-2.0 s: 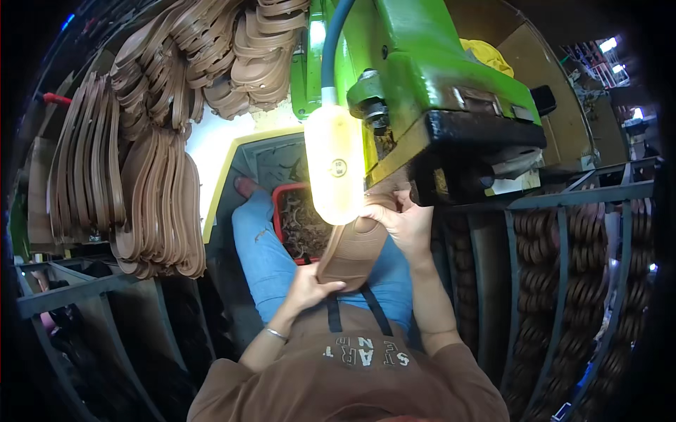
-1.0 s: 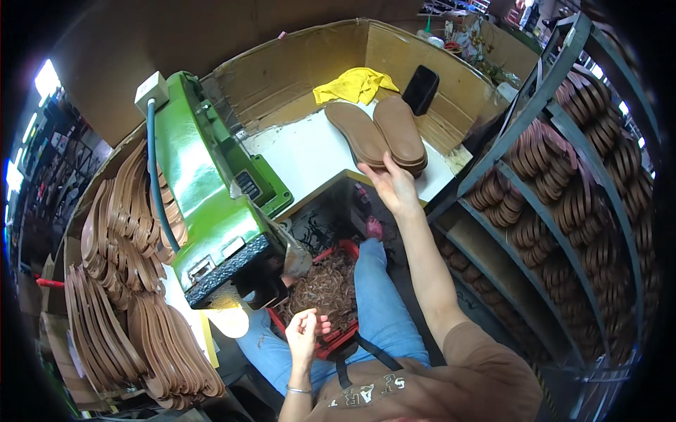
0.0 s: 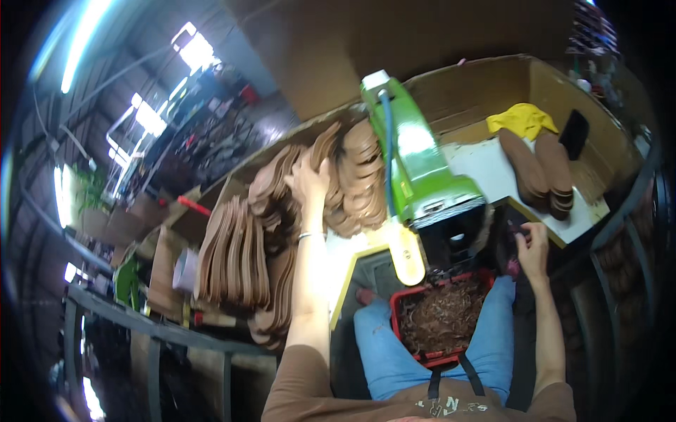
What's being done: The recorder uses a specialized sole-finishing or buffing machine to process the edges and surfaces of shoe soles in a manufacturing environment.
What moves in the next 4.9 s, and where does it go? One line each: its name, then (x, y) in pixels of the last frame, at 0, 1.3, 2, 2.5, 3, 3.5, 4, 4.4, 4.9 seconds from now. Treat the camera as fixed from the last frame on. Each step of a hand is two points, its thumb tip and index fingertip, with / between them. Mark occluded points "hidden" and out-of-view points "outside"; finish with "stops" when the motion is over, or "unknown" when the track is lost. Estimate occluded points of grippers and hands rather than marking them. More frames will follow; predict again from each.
brown shoe sole: (321, 148) (466, 325) (453, 303) (428, 324) (449, 305) (436, 315) (437, 314) (428, 326) (452, 326)
left hand: (324, 164)/(307, 157) (458, 292)/(457, 285) (412, 310)/(407, 296) (397, 354)/(399, 343) (430, 305)/(431, 294) (410, 323)/(399, 315) (418, 306)/(408, 294) (425, 315)/(418, 303) (440, 299)/(436, 292)
right hand: (521, 237)/(525, 229) (468, 370)/(469, 353) (512, 278)/(513, 261) (460, 291)/(461, 273) (495, 276)/(503, 261) (474, 283)/(481, 266) (488, 288)/(494, 280) (442, 288)/(444, 270) (451, 374)/(452, 361)

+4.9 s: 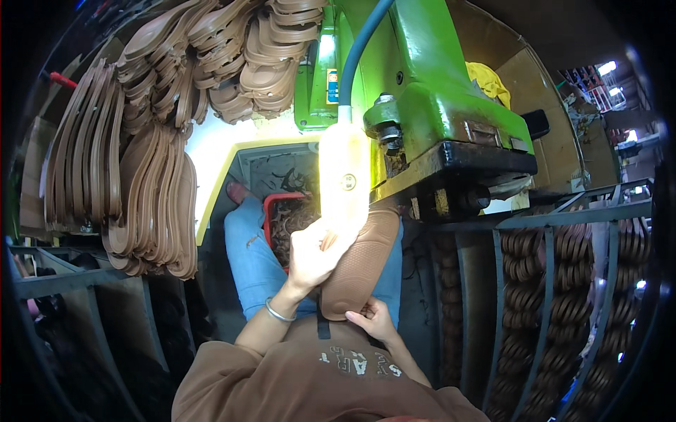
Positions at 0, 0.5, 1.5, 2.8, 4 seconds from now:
brown shoe sole: (357, 262) (369, 263) (366, 259) (416, 234) (337, 248)
left hand: (354, 231)/(350, 220) (354, 240)/(350, 228) (366, 236)/(351, 218) (369, 231)/(365, 223) (308, 257)/(301, 249)
right hand: (346, 313)/(346, 296) (374, 328)/(375, 310) (342, 316)/(341, 300) (482, 213)/(479, 207) (390, 218)/(396, 209)

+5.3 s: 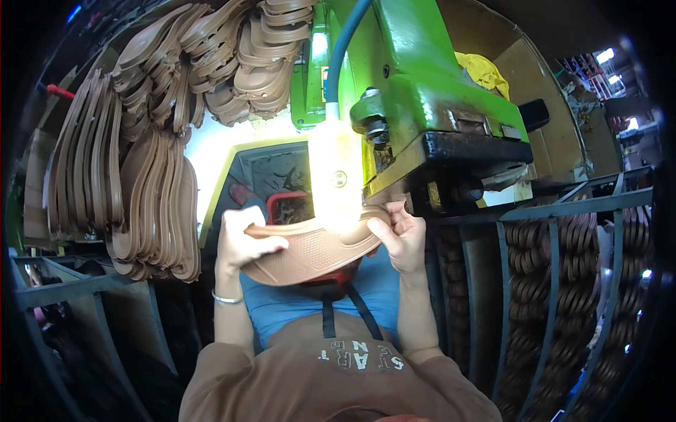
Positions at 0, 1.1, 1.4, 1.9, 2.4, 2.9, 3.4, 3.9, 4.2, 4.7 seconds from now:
brown shoe sole: (315, 249) (531, 139) (514, 129) (517, 135) stops
brown shoe sole: hidden (304, 1) outside (196, 96) (358, 250) (384, 257) (391, 233) (329, 251) (337, 260) (381, 262)
left hand: (287, 243)/(259, 236) (261, 139)/(258, 131) (312, 6)/outside (209, 161)/(159, 140) (345, 252)/(337, 221) (371, 231)/(370, 217) (345, 232)/(344, 217) (264, 269)/(266, 253) (343, 248)/(344, 224) (353, 239)/(350, 218)
right hand: (372, 221)/(376, 209) (507, 148)/(519, 152) (512, 159)/(521, 153) (428, 196)/(427, 188) (381, 277)/(381, 258) (392, 303)/(395, 281) (458, 218)/(462, 203) (396, 229)/(398, 196) (366, 216)/(370, 193) (417, 305)/(419, 292)

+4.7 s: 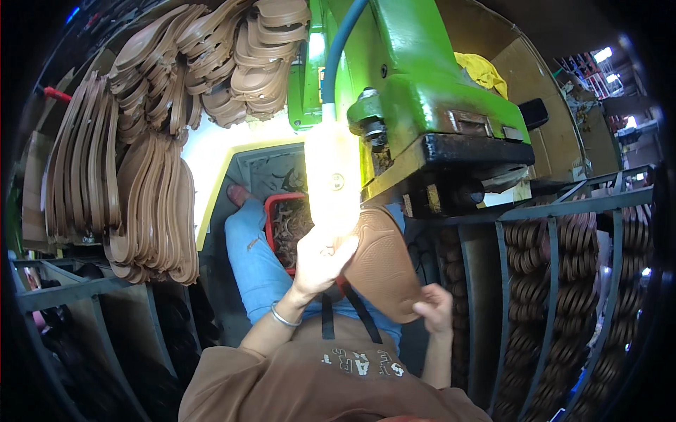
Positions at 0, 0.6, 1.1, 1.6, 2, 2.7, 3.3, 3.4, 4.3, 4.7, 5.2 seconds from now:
brown shoe sole: (380, 264) (359, 235) (312, 257) (353, 240) (310, 249) (316, 257) (364, 264) (366, 266) (361, 262) (358, 272) (349, 268)
left hand: (352, 242)/(348, 220) (303, 230)/(302, 216) (261, 270)/(250, 263) (335, 216)/(327, 209) (274, 243)/(256, 228) (323, 243)/(300, 222) (369, 240)/(364, 224) (368, 239)/(362, 222) (369, 235)/(362, 236) (354, 239)/(353, 233) (367, 232)/(362, 218)
right hand: (416, 307)/(418, 294) (439, 203)/(437, 181) (363, 223)/(365, 199) (435, 193)/(435, 186) (374, 217)/(378, 205) (372, 220)/(375, 210) (391, 220)/(416, 216) (387, 220)/(410, 216) (389, 231)/(393, 220) (376, 227)/(377, 213) (386, 223)/(388, 215)

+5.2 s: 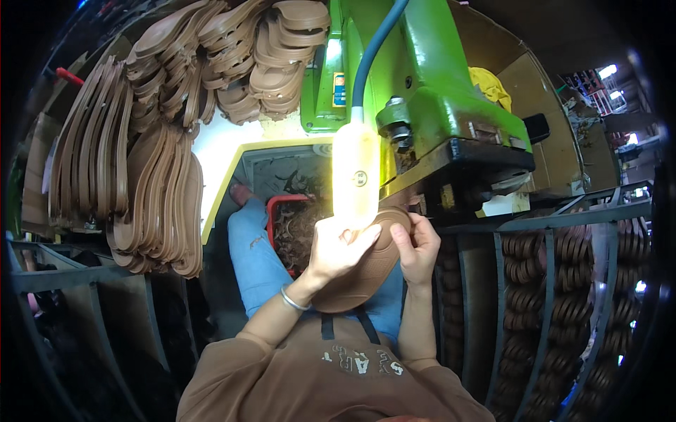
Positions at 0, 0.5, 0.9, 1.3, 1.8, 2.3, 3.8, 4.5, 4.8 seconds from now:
brown shoe sole: (362, 264) (531, 195) (519, 135) (517, 141) stops
brown shoe sole: (302, 14) (302, 14) (302, 14) (301, 17) (232, 118) (360, 260) (333, 242) (340, 238) (336, 249)
left hand: (375, 233)/(371, 220) (278, 207)/(287, 197) (265, 96)/(258, 87) (329, 29)/(295, 9) (237, 179)/(196, 150) (342, 272)/(341, 234) (270, 243)/(270, 222) (280, 236)/(278, 216) (286, 257)/(275, 232)
right hand: (394, 225)/(397, 218) (552, 227)/(565, 220) (516, 158)/(525, 158) (517, 169)/(527, 171) (420, 218)/(421, 207) (390, 289)/(394, 264) (414, 219)/(418, 198) (422, 218)/(429, 198) (399, 223)/(408, 198)

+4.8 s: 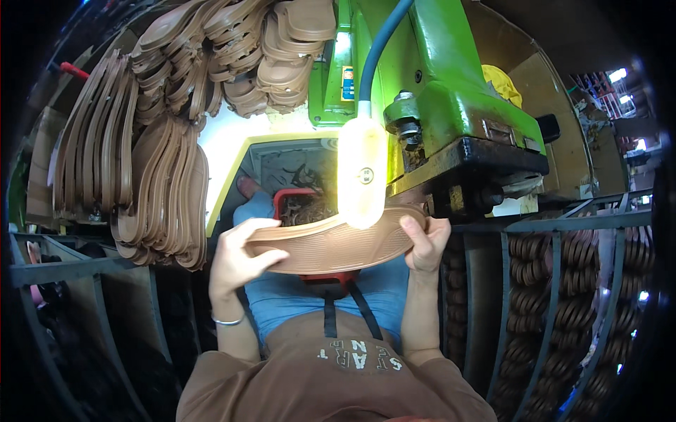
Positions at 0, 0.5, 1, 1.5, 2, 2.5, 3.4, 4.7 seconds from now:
brown shoe sole: (336, 246) (349, 243) (361, 250) (359, 265) (400, 267) (417, 243) (325, 248) (415, 239)
left hand: (285, 253)/(275, 227) (329, 238)/(314, 221) (370, 229)/(362, 215) (373, 232)/(366, 221) (363, 235)/(362, 216) (380, 234)/(378, 220) (261, 252)/(257, 244) (360, 234)/(355, 210)
right hand: (402, 221)/(412, 196) (404, 218)/(416, 203) (400, 218)/(406, 209) (390, 229)/(396, 217) (427, 315)/(427, 304) (465, 260)/(461, 250) (386, 216)/(385, 204) (469, 226)/(481, 220)

